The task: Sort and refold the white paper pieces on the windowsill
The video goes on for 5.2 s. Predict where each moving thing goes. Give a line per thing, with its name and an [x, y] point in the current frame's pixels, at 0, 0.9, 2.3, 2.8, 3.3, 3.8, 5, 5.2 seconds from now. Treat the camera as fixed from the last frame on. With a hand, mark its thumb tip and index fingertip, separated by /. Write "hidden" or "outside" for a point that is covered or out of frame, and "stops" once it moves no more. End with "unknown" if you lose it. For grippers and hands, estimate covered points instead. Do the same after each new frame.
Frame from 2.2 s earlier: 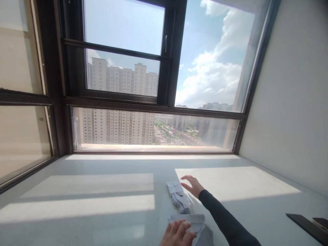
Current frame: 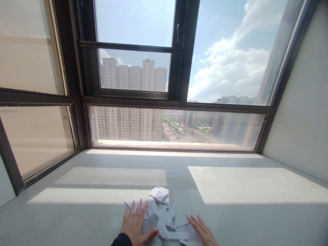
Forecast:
pile of folded white papers: [161, 220] [155, 209] [152, 209] [161, 211] [155, 215] [157, 217] [160, 216] [157, 215]
left hand: [158, 231]/[147, 204] [150, 218]/[146, 198] [152, 231]/[147, 201] [148, 219]/[156, 206] [152, 231]/[150, 204] [152, 224]/[155, 211] [147, 216]/[151, 203] [144, 216]/[145, 204]
right hand: outside/[186, 221] [160, 237]/[163, 196] [157, 223]/[157, 195] [173, 207]/[168, 203] outside/[160, 207] [165, 217]/[162, 214] [173, 209]/[177, 193] [159, 243]/[163, 201]

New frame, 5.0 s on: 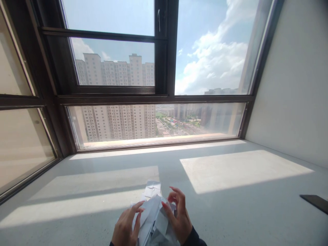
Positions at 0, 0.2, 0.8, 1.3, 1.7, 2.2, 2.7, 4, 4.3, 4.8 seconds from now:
pile of folded white papers: [153, 216] [150, 214] [156, 226] [150, 221] [142, 224] [141, 229] [137, 227] [124, 223] [107, 227] [95, 230]
left hand: [140, 218]/[143, 203] [137, 218]/[138, 205] [141, 215]/[143, 201] [169, 223]/[166, 203] [150, 213]/[150, 196] [156, 213]/[158, 197] [130, 217]/[129, 203] [154, 240]/[158, 219] [133, 226]/[139, 209] [116, 220]/[124, 203]
right hand: [165, 206]/[169, 189] [154, 242]/[156, 198] [170, 198]/[171, 184] [176, 207]/[171, 188] [172, 207]/[167, 191] [169, 207]/[162, 198] outside/[154, 201] [176, 203]/[170, 188] [174, 205]/[168, 190] [173, 204]/[168, 191]

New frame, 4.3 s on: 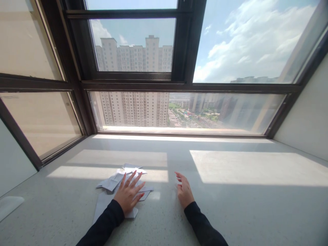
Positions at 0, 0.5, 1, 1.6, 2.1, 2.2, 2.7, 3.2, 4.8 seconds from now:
pile of folded white papers: [122, 191] [113, 191] [102, 192] [98, 195] stops
left hand: [142, 196]/[147, 184] [129, 188]/[135, 177] [135, 181]/[139, 171] [146, 185]/[147, 183] [152, 194]/[149, 203] [152, 196]/[150, 204] stops
right hand: [180, 188]/[175, 174] [179, 187]/[175, 175] [178, 187]/[174, 175] [171, 182]/[167, 181] [165, 187]/[168, 201] stops

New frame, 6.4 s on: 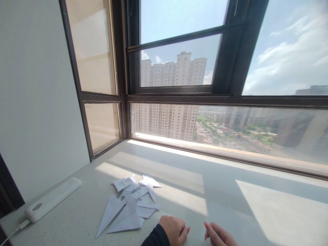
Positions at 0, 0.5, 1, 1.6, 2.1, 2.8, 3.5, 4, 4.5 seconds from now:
pile of folded white papers: [131, 202] [131, 202] [131, 202] [134, 201] [149, 204] [175, 219] [199, 231] [199, 235] [199, 235]
small white paper airplane: hidden hidden hidden [153, 182] [158, 181] [176, 183] [190, 185] [187, 184] [169, 190]
wide white paper airplane: hidden hidden hidden hidden [143, 229] outside outside outside outside
long folded white paper: hidden hidden hidden hidden hidden [181, 239] outside stops
left hand: [187, 230]/[182, 236] [187, 229]/[182, 235] [187, 228]/[181, 235] [145, 188]/[144, 181] [149, 197]/[148, 185] [174, 207]/[173, 192] outside/[178, 208] [168, 191]/[168, 202] [163, 187]/[165, 189]

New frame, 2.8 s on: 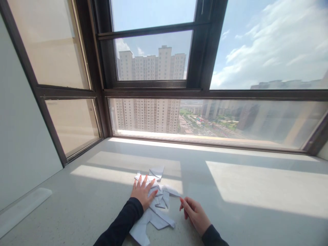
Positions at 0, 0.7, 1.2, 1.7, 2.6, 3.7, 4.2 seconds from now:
pile of folded white papers: [153, 203] [169, 207] [163, 210] stops
small white paper airplane: [157, 172] [169, 171] [167, 171] [150, 180] [168, 189] [143, 171] hidden
wide white paper airplane: [140, 230] [157, 233] [153, 228] [153, 228] [153, 228] [150, 224] [165, 195]
long folded white paper: [161, 219] [178, 232] stops
left hand: [156, 193]/[155, 181] [161, 225]/[159, 194] [149, 180]/[150, 190] [145, 178]/[147, 180] [157, 185]/[164, 190] [145, 175]/[150, 179] [159, 188]/[165, 209]
right hand: [181, 198]/[181, 211] [181, 201]/[180, 199] [170, 175]/[169, 177] [165, 190]/[161, 180] [185, 199]/[176, 189] [155, 242]/[153, 230] [185, 204]/[175, 197]

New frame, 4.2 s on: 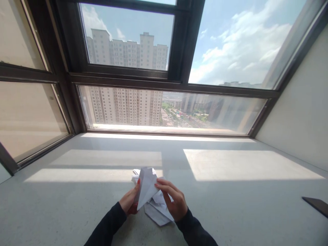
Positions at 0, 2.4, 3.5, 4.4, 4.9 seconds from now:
small white paper airplane: hidden [154, 201] [185, 169] stops
long folded white paper: [146, 182] [146, 182] [147, 182] [135, 177] [135, 178]
long folded white paper: [158, 215] [158, 215] [158, 215] [156, 214] [162, 224]
left hand: [140, 180]/[146, 199] [158, 206]/[157, 215] [138, 179]/[138, 194] [130, 175]/[132, 173] [129, 175]/[130, 173]
right hand: [165, 191]/[155, 186] [155, 205]/[153, 195] [189, 161]/[194, 157] [162, 215]/[167, 205] [165, 214]/[169, 217]

